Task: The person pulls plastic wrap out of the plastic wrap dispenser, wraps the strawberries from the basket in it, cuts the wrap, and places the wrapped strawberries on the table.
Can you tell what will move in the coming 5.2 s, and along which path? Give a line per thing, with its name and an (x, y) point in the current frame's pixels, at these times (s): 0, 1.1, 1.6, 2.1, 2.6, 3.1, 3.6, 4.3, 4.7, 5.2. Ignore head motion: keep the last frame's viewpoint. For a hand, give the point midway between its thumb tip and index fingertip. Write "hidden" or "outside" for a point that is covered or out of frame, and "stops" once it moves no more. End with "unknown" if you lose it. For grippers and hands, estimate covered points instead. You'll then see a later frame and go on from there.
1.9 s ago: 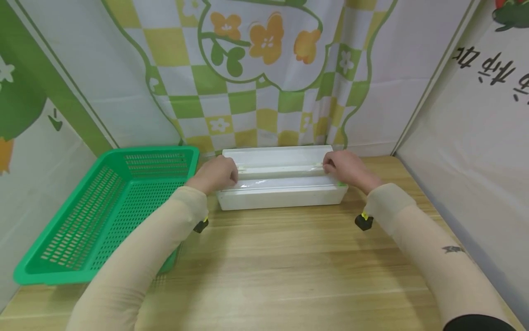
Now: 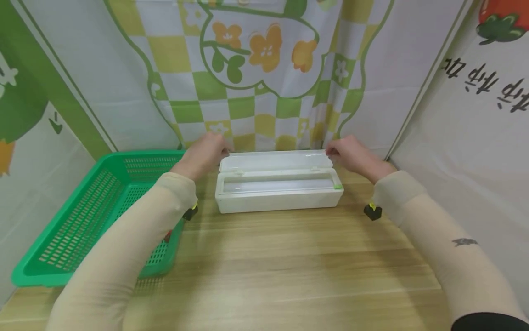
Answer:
clear plastic wrap: (279, 169) (280, 147) (281, 140) (280, 130) (280, 122) (281, 115) (282, 115) (285, 129) (283, 155) (286, 194)
left hand: (223, 155) (218, 109) (214, 95) (208, 75) (203, 57) (202, 41) (197, 50) (188, 85) (183, 136) (188, 210)
right hand: (320, 157) (334, 116) (337, 97) (340, 79) (347, 63) (354, 48) (361, 54) (382, 89) unknown

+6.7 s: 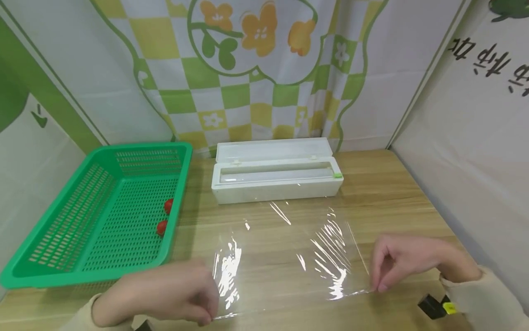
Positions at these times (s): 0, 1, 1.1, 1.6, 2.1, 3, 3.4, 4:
left hand: (201, 319) (207, 317) (206, 316) (205, 310) (211, 314) (212, 324) unknown
right hand: (369, 285) (354, 290) (353, 291) (348, 291) (350, 294) (352, 295) (350, 295) (347, 299)

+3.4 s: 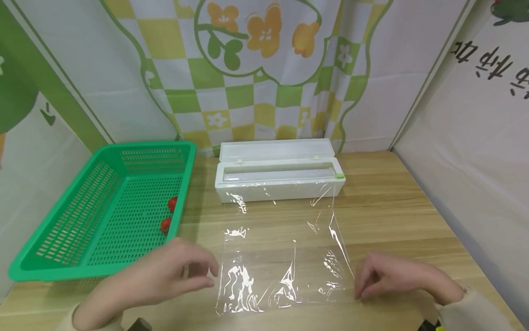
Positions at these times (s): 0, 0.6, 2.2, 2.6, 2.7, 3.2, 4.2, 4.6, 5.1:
red strawberry: (166, 225) (166, 225) (166, 223) hidden hidden hidden (157, 207) (178, 195) (221, 207)

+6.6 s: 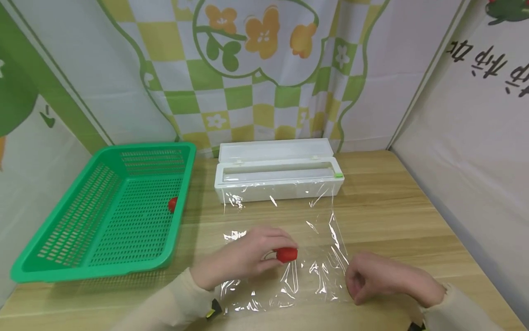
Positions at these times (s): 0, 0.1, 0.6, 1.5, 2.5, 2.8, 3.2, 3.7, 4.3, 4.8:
clear plastic wrap: (282, 247) (282, 247) (282, 246) (282, 243) (283, 244) (283, 244) (283, 241) (282, 237) stops
red strawberry: (286, 254) (287, 256) (290, 266) (289, 272) stops
left hand: (283, 255) (283, 258) (285, 269) (284, 275) (286, 275) (286, 275) (285, 274) (289, 270) (285, 267) (286, 272)
right hand: (348, 297) (349, 297) (348, 297) (350, 296) (317, 305) (305, 301) (300, 289) (300, 272) (296, 261) (294, 259)

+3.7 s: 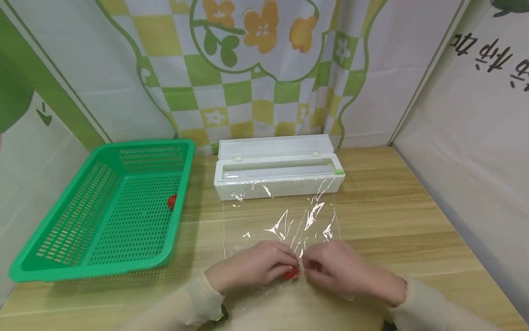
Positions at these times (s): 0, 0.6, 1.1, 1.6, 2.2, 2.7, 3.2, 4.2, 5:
left hand: (290, 268) (285, 265) (286, 270) (284, 268) (283, 269) (281, 269) (280, 269) (279, 269) (272, 265)
right hand: (300, 270) (297, 259) (294, 257) (300, 258) (315, 271) (330, 262) (342, 251) (281, 266) (276, 270)

